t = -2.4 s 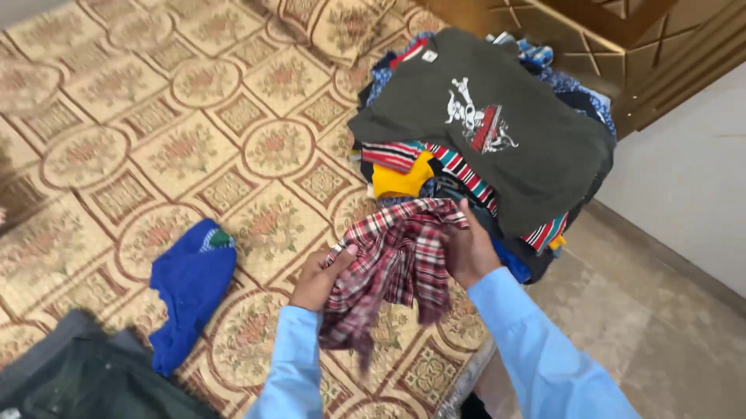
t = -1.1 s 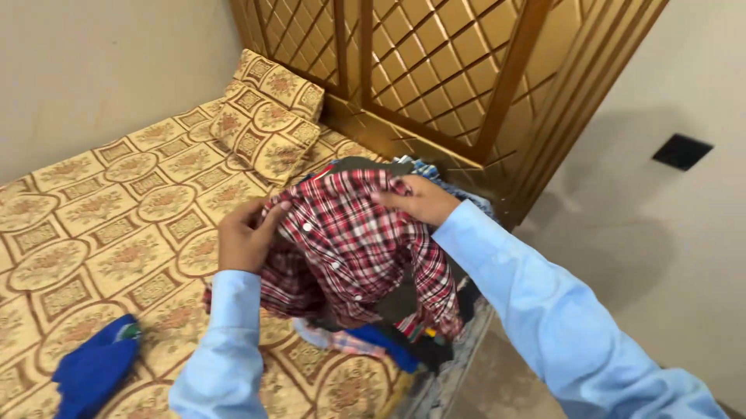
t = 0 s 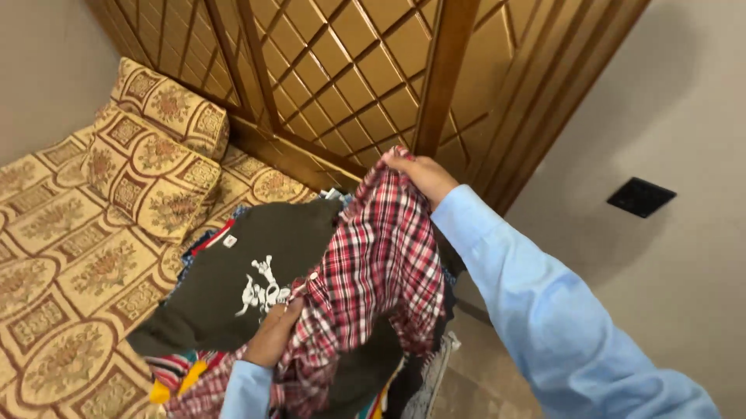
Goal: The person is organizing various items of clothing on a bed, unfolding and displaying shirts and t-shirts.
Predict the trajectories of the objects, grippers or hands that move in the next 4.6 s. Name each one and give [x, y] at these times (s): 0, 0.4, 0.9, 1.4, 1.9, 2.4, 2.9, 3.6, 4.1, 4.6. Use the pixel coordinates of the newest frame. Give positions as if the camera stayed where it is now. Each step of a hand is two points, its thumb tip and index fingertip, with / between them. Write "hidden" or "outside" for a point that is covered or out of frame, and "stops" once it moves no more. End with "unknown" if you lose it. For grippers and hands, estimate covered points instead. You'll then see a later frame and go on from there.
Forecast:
red plaid button-up shirt: [371, 268] [325, 259] [344, 231] [361, 218] [358, 219] [337, 242] [302, 237] [287, 233] [265, 233] [242, 210]
left hand: [302, 310]/[301, 334] [290, 229]/[296, 238] [311, 196]/[296, 182] [321, 190]/[313, 187] [323, 189]/[304, 188] [271, 216]/[252, 214] [239, 238]/[217, 213] [221, 234]/[190, 215] [148, 220]/[138, 195] [193, 216]/[167, 196]
right hand: [390, 163]/[387, 175] [353, 236]/[351, 209] [351, 144]/[346, 148] [341, 119]/[347, 126] [337, 131]/[348, 137] [348, 143]/[339, 137] [326, 138]/[308, 133] [339, 111]/[311, 103] [310, 102]/[294, 95] [283, 117]/[268, 111]

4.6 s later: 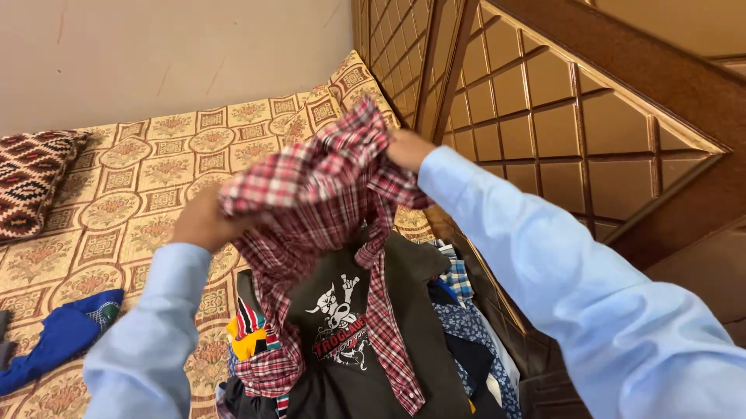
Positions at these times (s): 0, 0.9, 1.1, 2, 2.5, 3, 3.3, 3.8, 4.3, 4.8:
red plaid button-up shirt: [315, 209] [334, 247] [332, 233] [339, 294] [350, 305] [349, 305] [357, 321] [355, 330] [353, 355] [354, 341]
left hand: [245, 212]/[236, 185] [262, 231]/[255, 193] [257, 230]/[246, 186] [298, 363]/[308, 347] [309, 403]/[308, 380] outside outside outside outside [260, 373]/[238, 368]
right hand: [385, 150]/[378, 136] [401, 195]/[398, 173] [400, 185]/[399, 168] [424, 317]/[408, 302] [436, 352]/[424, 340] [444, 369]/[433, 357] [464, 399]/[448, 391] outside outside [427, 329]/[429, 316]

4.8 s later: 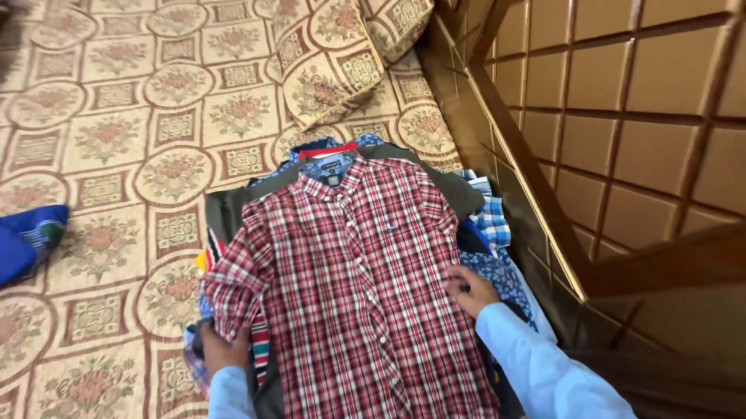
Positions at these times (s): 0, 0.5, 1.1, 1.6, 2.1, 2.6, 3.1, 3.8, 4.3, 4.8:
red plaid button-up shirt: [356, 291] [366, 281] [371, 276] [355, 264] [356, 264] [354, 269] [351, 263] [358, 260] [371, 261] [367, 270]
left hand: [243, 326]/[216, 319] [135, 360]/[137, 372] [311, 257]/[299, 239] [428, 226]/[427, 212] [433, 225]/[431, 214] [424, 229]/[425, 229] [410, 236]/[407, 237] [418, 229]/[429, 217] [442, 230]/[443, 224] [452, 309]/[446, 306]
right hand: [446, 286]/[450, 270] [465, 249]/[469, 237] [453, 215]/[449, 219] [454, 220]/[459, 221] [484, 215]/[485, 209] [432, 241]/[426, 231] [446, 233]/[435, 210] [484, 202]/[489, 196] [517, 249]/[527, 211] [463, 325]/[463, 333]

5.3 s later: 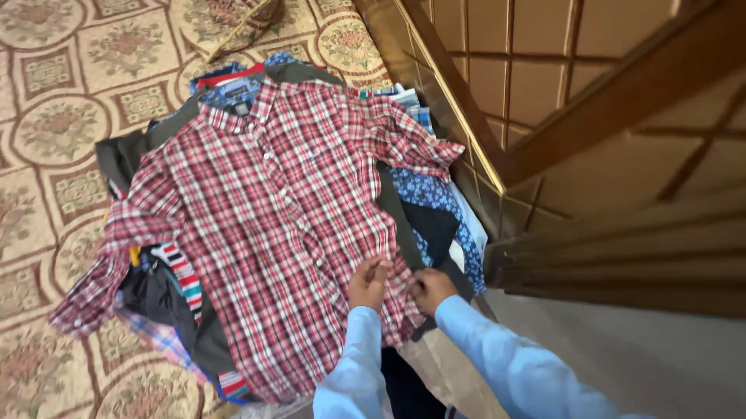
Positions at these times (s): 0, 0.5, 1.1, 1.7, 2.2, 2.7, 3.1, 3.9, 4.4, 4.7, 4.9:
red plaid button-up shirt: [291, 227] outside [235, 281] outside stops
left hand: [381, 264]/[381, 258] [326, 359]/[331, 353] [265, 347]/[242, 352] [216, 366]/[208, 375] outside outside outside outside outside outside outside
right hand: [412, 287]/[413, 278] [424, 280]/[437, 279] [439, 292]/[447, 292] [363, 289]/[370, 288] outside outside outside outside outside outside outside

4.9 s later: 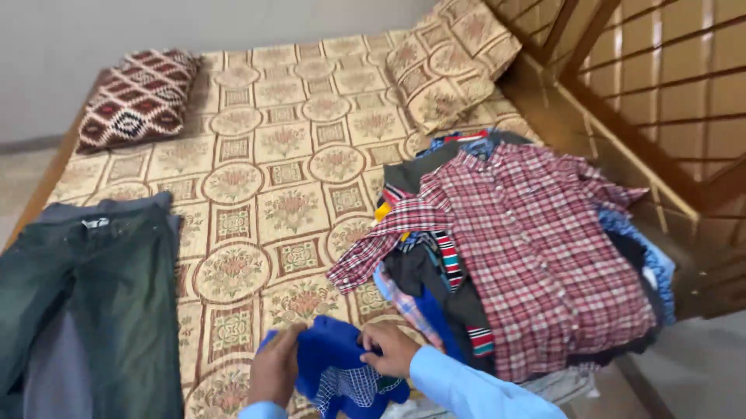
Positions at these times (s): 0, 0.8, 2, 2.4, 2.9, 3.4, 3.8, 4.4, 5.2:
blue t-shirt with white grid stripe: [338, 370] [380, 298] [418, 277] [454, 279] [530, 247] [675, 305] [627, 289] [517, 237] [485, 261]
left hand: [293, 341]/[300, 325] [313, 271]/[312, 285] [262, 225]/[259, 215] [356, 234]/[328, 201] [384, 203]/[385, 186] [548, 229]/[550, 225] [508, 183]/[489, 193] [424, 165]/[413, 171] [477, 228]/[455, 199]
right hand: [361, 363]/[368, 349] [438, 242]/[433, 235] [573, 180]/[573, 158] [684, 168]/[673, 157] outside outside outside [640, 108]/[642, 110] [541, 227]/[543, 192]

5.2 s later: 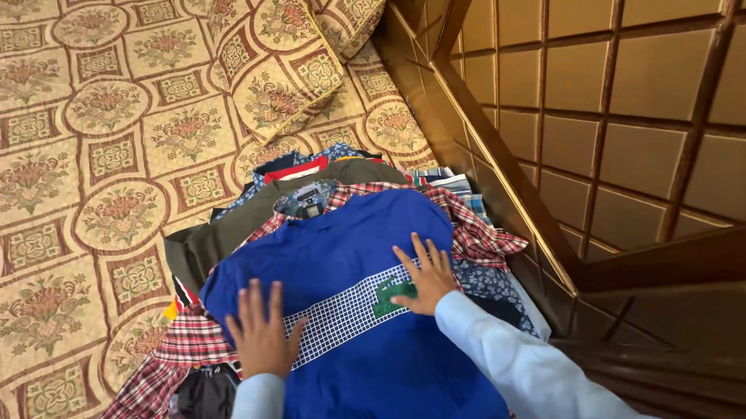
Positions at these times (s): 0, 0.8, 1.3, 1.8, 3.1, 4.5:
blue t-shirt with white grid stripe: [350, 308] [358, 313] [362, 317] [362, 317] [354, 379] outside
left hand: [300, 315]/[262, 281] [315, 351]/[282, 295] outside/[336, 379] outside outside unknown
right hand: [393, 294]/[397, 242] [415, 307]/[407, 256] [424, 401]/[416, 345] outside/[474, 386] outside outside

